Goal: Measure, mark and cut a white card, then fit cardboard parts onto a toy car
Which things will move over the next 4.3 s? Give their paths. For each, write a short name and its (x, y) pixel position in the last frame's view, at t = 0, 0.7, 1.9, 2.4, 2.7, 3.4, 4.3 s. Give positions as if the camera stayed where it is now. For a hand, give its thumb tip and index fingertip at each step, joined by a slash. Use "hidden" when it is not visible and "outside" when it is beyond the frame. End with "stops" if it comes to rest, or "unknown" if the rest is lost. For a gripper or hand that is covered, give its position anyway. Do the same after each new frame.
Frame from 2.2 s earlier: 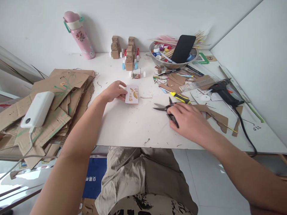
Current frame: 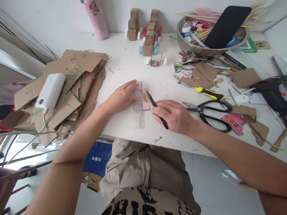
black marker pen: (157, 109) (156, 106) (157, 104) (157, 103) (157, 103) (157, 102) (169, 105)
left hand: (136, 98)/(140, 86) (145, 112)/(143, 90) (144, 122)/(145, 93) (143, 122)/(145, 93) stops
right hand: (154, 112)/(146, 115) (151, 111)/(147, 111) (150, 108)/(147, 108) (149, 109)/(147, 107) (149, 108)/(148, 108) (149, 108)/(148, 108) (157, 104)/(146, 106)

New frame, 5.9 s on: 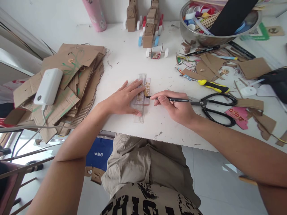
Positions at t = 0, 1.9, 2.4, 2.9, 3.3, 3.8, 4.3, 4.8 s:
white card with gold print: (143, 91) (143, 91) (143, 89) (148, 88) (157, 87) (170, 37) (169, 23) (175, 31)
black marker pen: (170, 99) (236, 71) (253, 80) stops
black-handled scissors: (209, 106) (209, 106) (212, 105) (225, 90) (177, 72) (247, 44) (196, 76) (213, 71)
clear plastic ruler: (140, 98) (132, 95) (122, 96) (126, 85) stops
left hand: (142, 116)/(146, 88) (135, 102)/(134, 90) (139, 104)/(139, 79) (140, 103)/(149, 64) (147, 101)/(152, 64) (167, 53)/(161, 54) (171, 51)/(159, 50) (177, 55)/(163, 53)
right hand: (158, 97)/(148, 102) (215, 78)/(204, 73) (210, 108)/(209, 104) (188, 98)/(206, 98) (148, 89)/(163, 82) (204, 53)/(184, 75) (181, 79)/(170, 93) (193, 76)/(176, 90)

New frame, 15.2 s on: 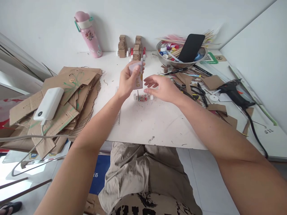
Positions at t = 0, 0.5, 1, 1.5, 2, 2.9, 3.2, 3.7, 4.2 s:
white card with gold print: (136, 75) (145, 82) (142, 85) stops
left hand: (140, 62)/(142, 66) (143, 85)/(143, 72) (137, 103)/(139, 92) (139, 104)/(139, 93) (139, 103)/(136, 94) (137, 103)/(136, 95) (139, 103)/(136, 96) stops
right hand: (140, 92)/(140, 84) (145, 84)/(145, 87) (143, 86)/(141, 89) (143, 88)/(141, 92) (143, 89)/(142, 92) (144, 90)/(143, 93) (143, 93)/(144, 92) (145, 98)/(145, 96) (145, 98)/(144, 97)

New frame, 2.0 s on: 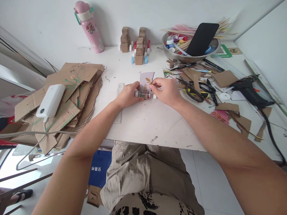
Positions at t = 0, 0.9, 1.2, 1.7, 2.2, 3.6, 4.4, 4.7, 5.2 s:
white card with gold print: (146, 84) (147, 83) (147, 84) (147, 82) (147, 83) (149, 78) (151, 74) (152, 76) (150, 81)
left hand: (142, 100)/(139, 91) (140, 100)/(139, 92) (142, 100)/(139, 93) (142, 100)/(137, 93) (142, 100)/(138, 94) (142, 102)/(141, 91) (146, 82)/(141, 84) (147, 84)/(142, 85) (145, 85)/(140, 86)
right hand: (146, 86)/(145, 89) (148, 87)/(147, 90) (146, 90)/(148, 89) (148, 95)/(148, 94) (148, 95)/(148, 95) (143, 83)/(145, 85) (143, 82)/(149, 84) (146, 84)/(150, 85) (145, 84)/(155, 87)

